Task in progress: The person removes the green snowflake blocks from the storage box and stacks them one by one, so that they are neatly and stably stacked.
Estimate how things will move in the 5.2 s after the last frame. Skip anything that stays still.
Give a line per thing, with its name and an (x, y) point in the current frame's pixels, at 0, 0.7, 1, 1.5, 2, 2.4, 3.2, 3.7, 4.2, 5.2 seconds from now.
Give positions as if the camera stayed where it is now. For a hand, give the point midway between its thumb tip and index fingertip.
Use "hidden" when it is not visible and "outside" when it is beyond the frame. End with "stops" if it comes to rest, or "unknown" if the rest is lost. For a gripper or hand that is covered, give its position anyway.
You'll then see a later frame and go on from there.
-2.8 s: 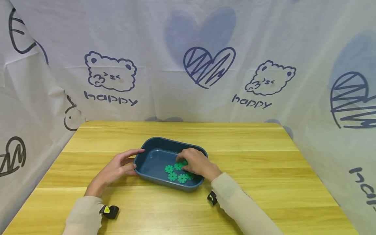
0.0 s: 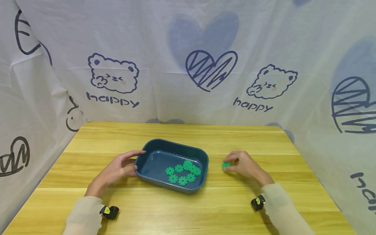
green snowflake block: (226, 165) (233, 168) stops
right hand: (220, 164) (226, 166) (227, 167) (225, 163) (207, 159) (194, 162) (176, 173) (172, 176) (172, 177) (175, 177)

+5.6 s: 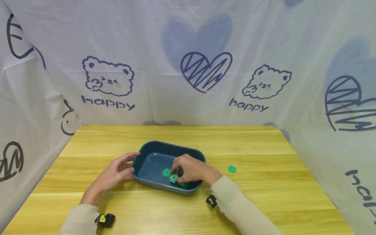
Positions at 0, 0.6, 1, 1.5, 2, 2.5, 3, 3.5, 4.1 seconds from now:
green snowflake block: (173, 178) (190, 167) (205, 163) (221, 163) (231, 165) (232, 167) stops
right hand: (173, 175) (187, 165) (202, 162) (218, 162) (226, 163) stops

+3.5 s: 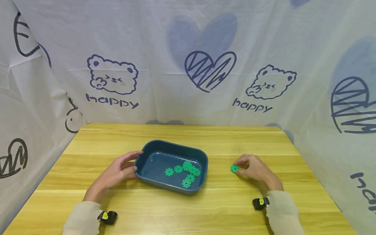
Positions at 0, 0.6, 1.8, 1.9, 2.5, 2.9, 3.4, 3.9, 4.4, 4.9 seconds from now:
right hand: (230, 166) (230, 166) (230, 166) (229, 166) (219, 158) (196, 166) (184, 175) (184, 179) (184, 180) (182, 177)

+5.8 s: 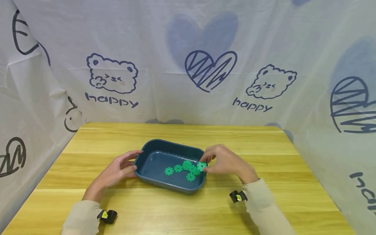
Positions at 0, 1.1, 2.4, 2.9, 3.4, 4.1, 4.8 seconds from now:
green snowflake block: (201, 166) (230, 165) (235, 168) stops
right hand: (200, 165) (226, 164) (231, 166) (230, 166) (230, 167) (230, 167) (213, 159)

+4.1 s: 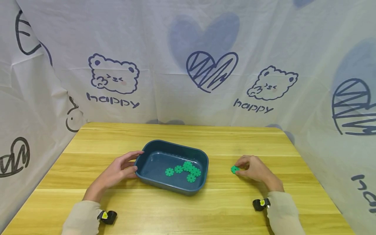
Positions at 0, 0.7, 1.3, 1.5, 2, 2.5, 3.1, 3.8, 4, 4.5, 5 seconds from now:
green snowflake block: (170, 172) (170, 172) (170, 172) (170, 172) (170, 172) (170, 173) (172, 176) (179, 169) (186, 166) (206, 160) (223, 162)
right hand: (231, 168) (214, 160) (187, 165) (180, 166) (172, 171) (169, 172) (171, 173) (180, 167) (185, 164) (205, 159) (222, 162)

